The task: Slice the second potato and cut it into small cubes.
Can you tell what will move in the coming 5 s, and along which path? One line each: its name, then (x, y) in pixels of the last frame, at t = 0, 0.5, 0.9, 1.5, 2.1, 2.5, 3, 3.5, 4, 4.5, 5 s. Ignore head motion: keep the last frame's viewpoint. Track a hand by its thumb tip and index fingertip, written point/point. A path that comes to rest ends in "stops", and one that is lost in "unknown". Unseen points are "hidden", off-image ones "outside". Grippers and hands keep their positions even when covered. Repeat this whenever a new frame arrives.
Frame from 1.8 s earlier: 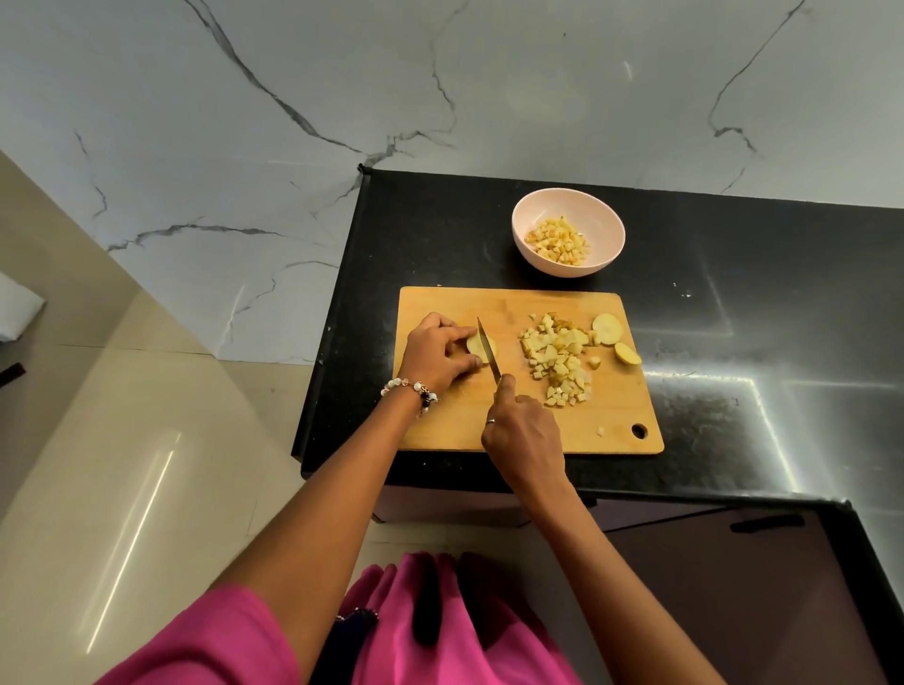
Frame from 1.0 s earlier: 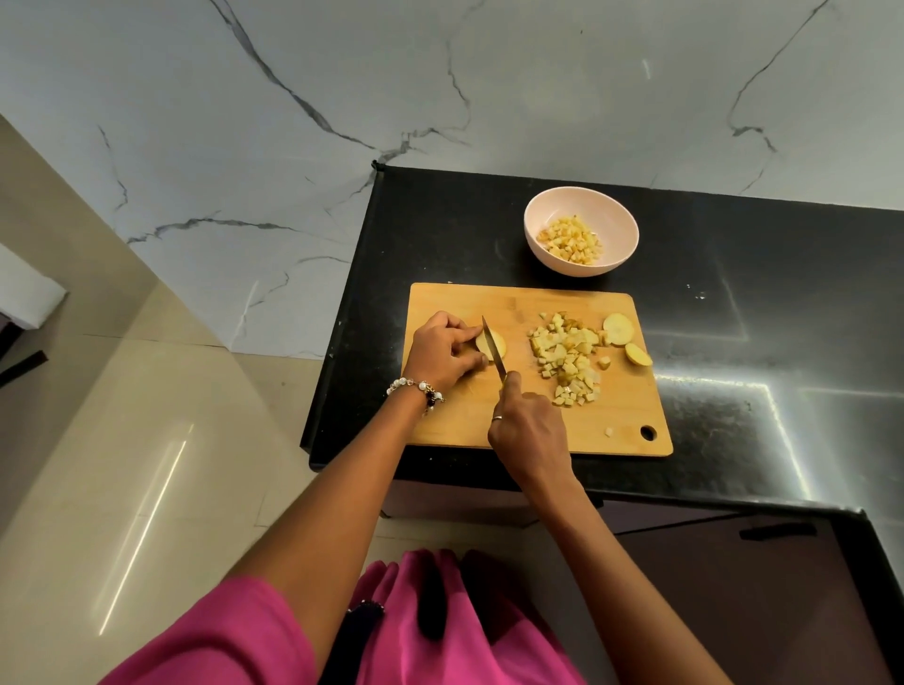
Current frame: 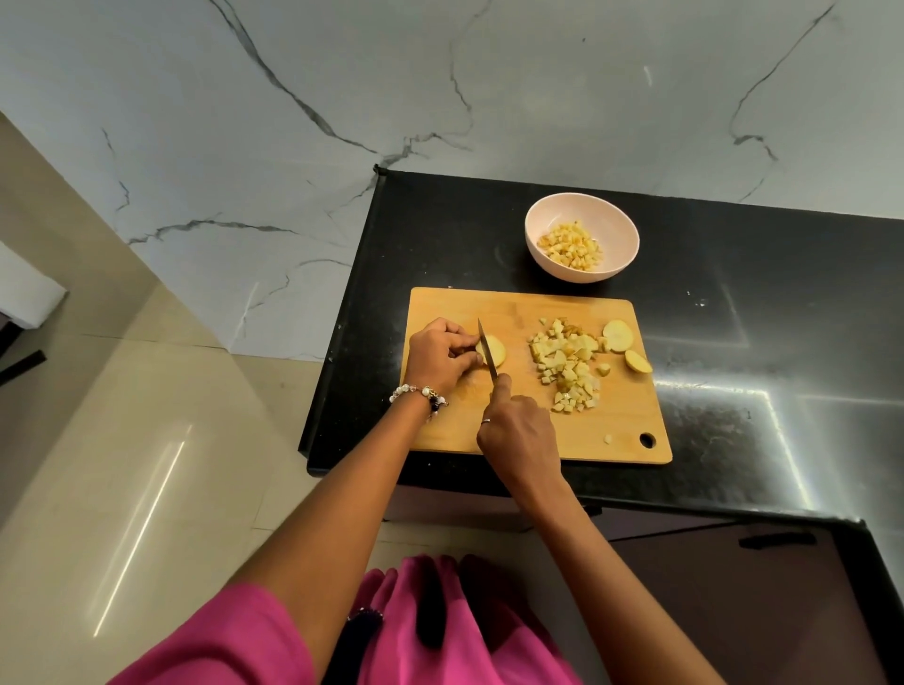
small knife with yellow handle: (489, 354) (497, 388) (550, 356) (515, 355) (504, 370) (524, 361) (498, 355) (498, 375) (503, 358) (489, 350) (496, 370)
left hand: (481, 355)/(473, 335) (483, 356)/(472, 335) (515, 350)/(478, 327) (494, 363)/(490, 310) (498, 358)/(484, 325) (493, 366)/(481, 327) (492, 359)/(480, 328) stops
right hand: (504, 401)/(506, 361) (512, 431)/(515, 388) (556, 392)/(563, 367) (527, 395)/(534, 365) (522, 479)/(526, 421) (537, 434)/(543, 393) (510, 407)/(516, 373) (519, 473)/(521, 420) (517, 402)/(526, 364) (509, 412)/(510, 382) (517, 471)/(521, 417)

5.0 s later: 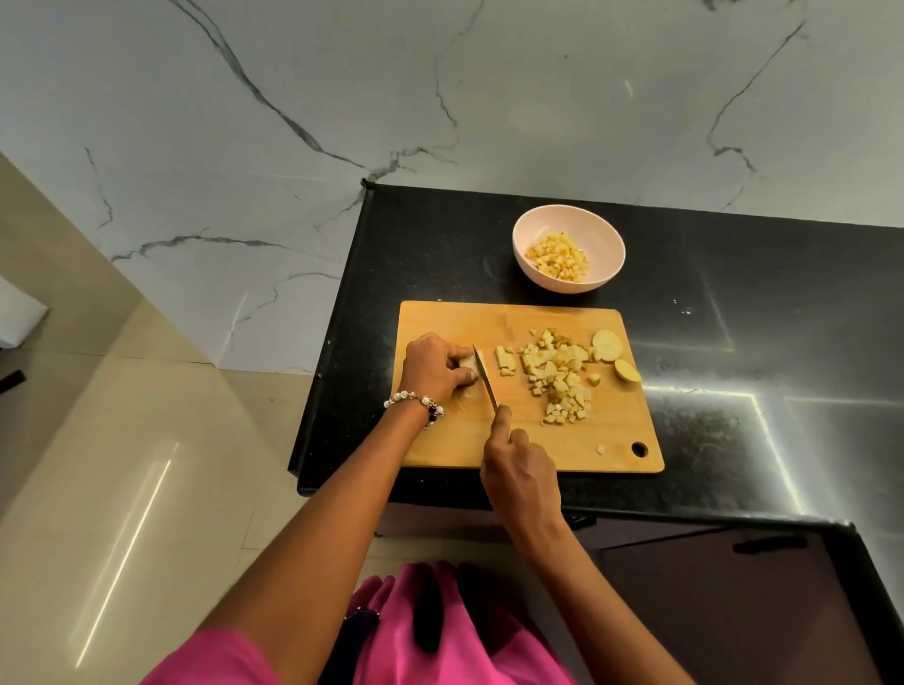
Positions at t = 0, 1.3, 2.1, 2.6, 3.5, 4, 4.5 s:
small knife with yellow handle: (487, 383) (482, 384) (471, 372) (484, 390) (528, 368) (618, 361) (654, 369)
left hand: (476, 372)/(465, 346) (471, 370)/(461, 350) (464, 366)/(454, 351) (464, 365)/(455, 350) (443, 342)/(443, 332) (548, 324)/(546, 317) (616, 346)/(618, 319)
right hand: (511, 485)/(514, 430) (504, 474)/(510, 429) (493, 431)/(495, 390) (499, 470)/(505, 429) (542, 409)/(552, 378) (631, 393)/(611, 398) (661, 396)/(643, 401)

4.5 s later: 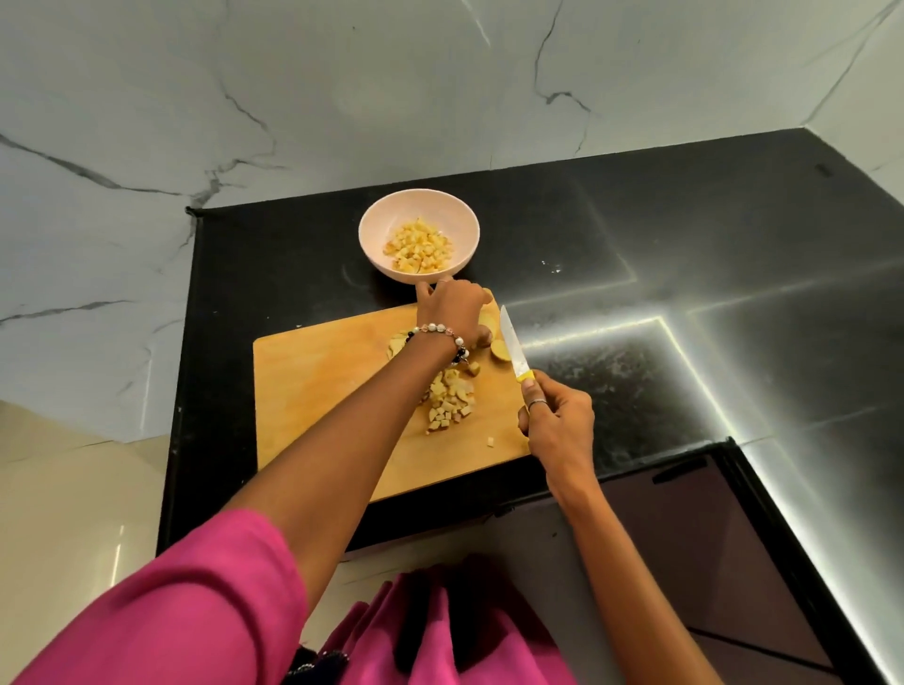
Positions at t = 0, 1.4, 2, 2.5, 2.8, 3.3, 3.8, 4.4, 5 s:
small knife with yellow handle: (516, 350) (361, 407) (346, 410) (348, 406) (351, 408) (339, 401) (338, 412) (347, 429) (321, 401)
round potato slice: (484, 326) (335, 399) stops
left hand: (488, 328)/(486, 298) (329, 414)/(321, 369) (349, 414)/(322, 364) (350, 413)/(324, 370) (346, 415)/(322, 371) (345, 415)/(321, 371) (334, 417)/(312, 372) stops
right hand: (529, 375)/(511, 386) (379, 436)/(383, 415) (363, 444)/(368, 402) (386, 496)/(382, 449) (379, 478)/(382, 438) (380, 494)/(377, 441) (362, 455)/(359, 408) (392, 532)/(385, 474) (352, 450)/(346, 402)

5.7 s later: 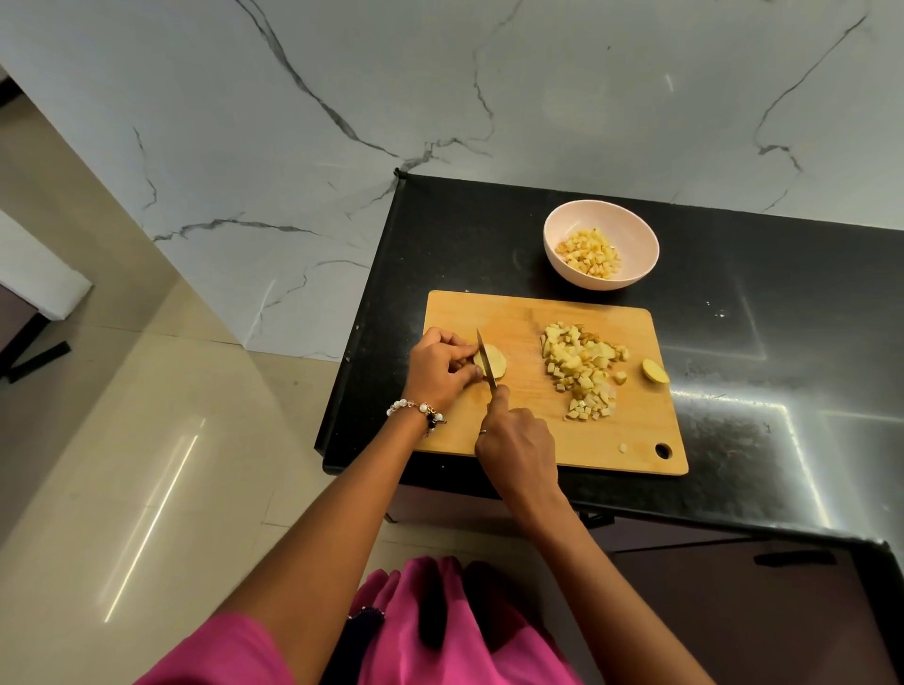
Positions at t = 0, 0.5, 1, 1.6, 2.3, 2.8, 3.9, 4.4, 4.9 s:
small knife with yellow handle: (487, 367) (491, 391) (484, 367) (506, 378) (532, 363) (511, 353) (505, 349) (517, 368) (504, 361)
left hand: (480, 368)/(471, 343) (481, 365)/(471, 345) (476, 364)/(467, 344) (476, 361)/(468, 343) (498, 364)/(502, 320) (506, 363)/(499, 331) (498, 364)/(479, 297) (497, 364)/(474, 298) (495, 361)/(469, 298)
right hand: (503, 409)/(507, 365) (503, 451)/(512, 404) (500, 411)/(505, 368) (517, 413)/(519, 389) (542, 396)/(546, 372) (527, 441)/(532, 397) (521, 395)/(524, 353) (533, 414)/(540, 372) (518, 406)/(523, 368)

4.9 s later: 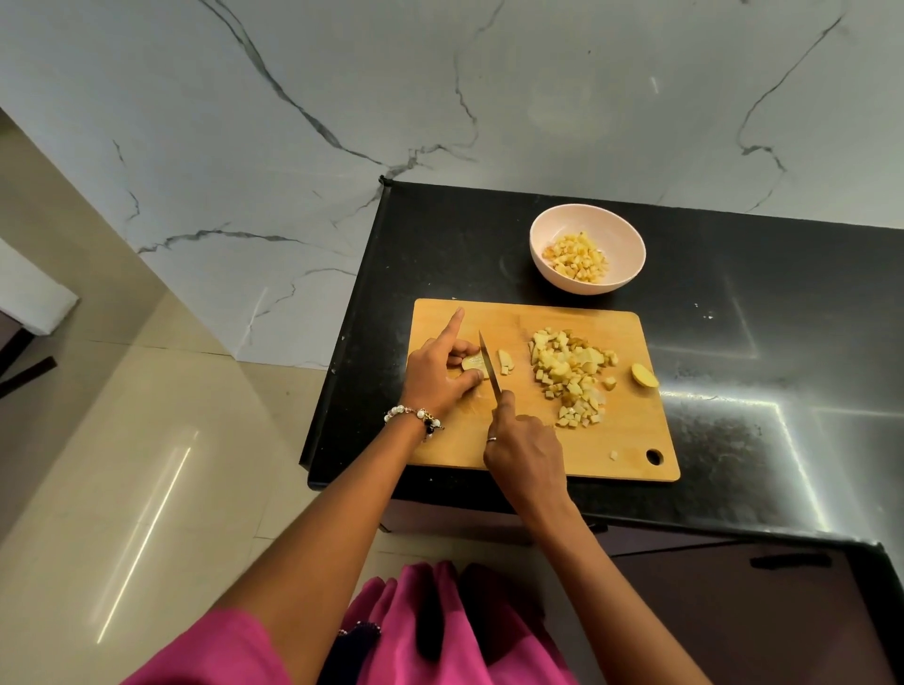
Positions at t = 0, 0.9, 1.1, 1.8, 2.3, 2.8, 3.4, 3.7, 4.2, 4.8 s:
small knife with yellow handle: (492, 370) (494, 370) (485, 372) (494, 378) (477, 372) (480, 391) (475, 383) (518, 373) (574, 369) (676, 375)
left hand: (483, 369)/(455, 306) (477, 369)/(447, 307) (476, 368)/(449, 307) (477, 367)/(447, 311) (469, 366)/(447, 314) (469, 360)/(441, 314) (418, 353)/(426, 327) (430, 351)/(435, 328) (500, 343)/(534, 310) (607, 353)/(614, 341)
right hand: (506, 416)/(510, 376) (507, 411)/(515, 373) (500, 412)/(505, 372) (512, 427)/(517, 381) (491, 412)/(496, 374) (503, 486)/(506, 433) (489, 428)/(496, 383) (533, 419)/(540, 378) (591, 408)/(596, 379) (691, 413)/(696, 397)

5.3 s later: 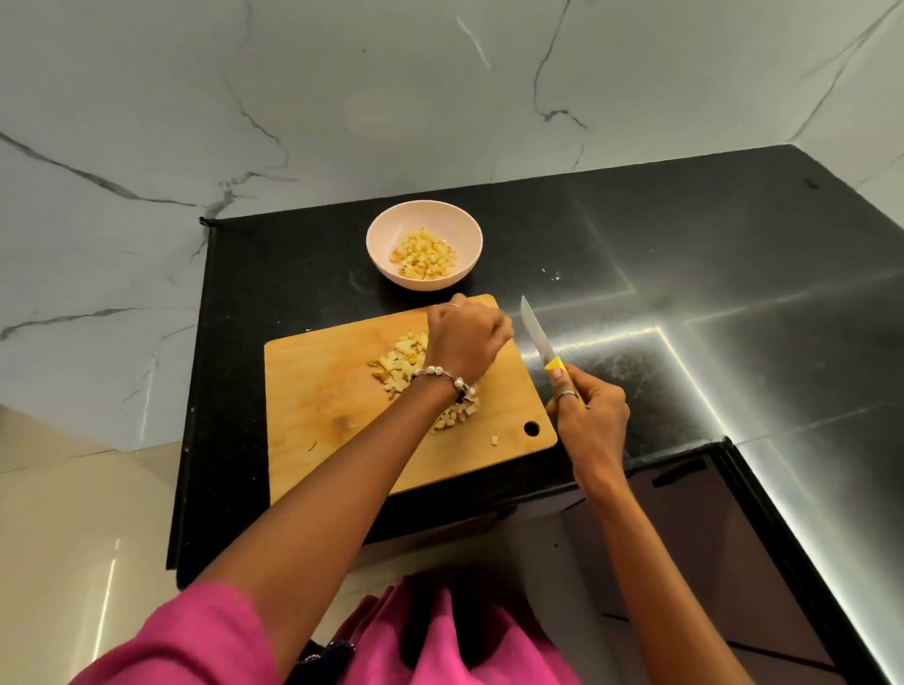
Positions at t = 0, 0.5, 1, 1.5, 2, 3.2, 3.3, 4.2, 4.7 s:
small knife with yellow handle: (540, 338) (387, 357) (352, 395) (350, 395) (354, 410) (342, 401) (349, 414) (338, 406) (325, 403)
small potato end piece: (497, 343) (343, 395) (336, 386) (332, 387) (336, 387) (336, 387) (337, 388) (335, 391) (331, 394)
left hand: (506, 319)/(501, 327) (337, 375)/(333, 360) (339, 395)/(322, 370) (340, 389)/(326, 366) (342, 389)/(328, 369) (339, 390)/(331, 370) (339, 390)/(329, 371) (332, 389)/(322, 376) (327, 393)/(317, 380)
right hand: (560, 364)/(545, 369) (413, 387)/(417, 370) (374, 432)/(376, 389) (376, 448)/(375, 408) (397, 503)/(388, 448) (385, 481)/(373, 435) (401, 508)/(387, 452) (380, 489)/(371, 440) (351, 444)/(344, 392)

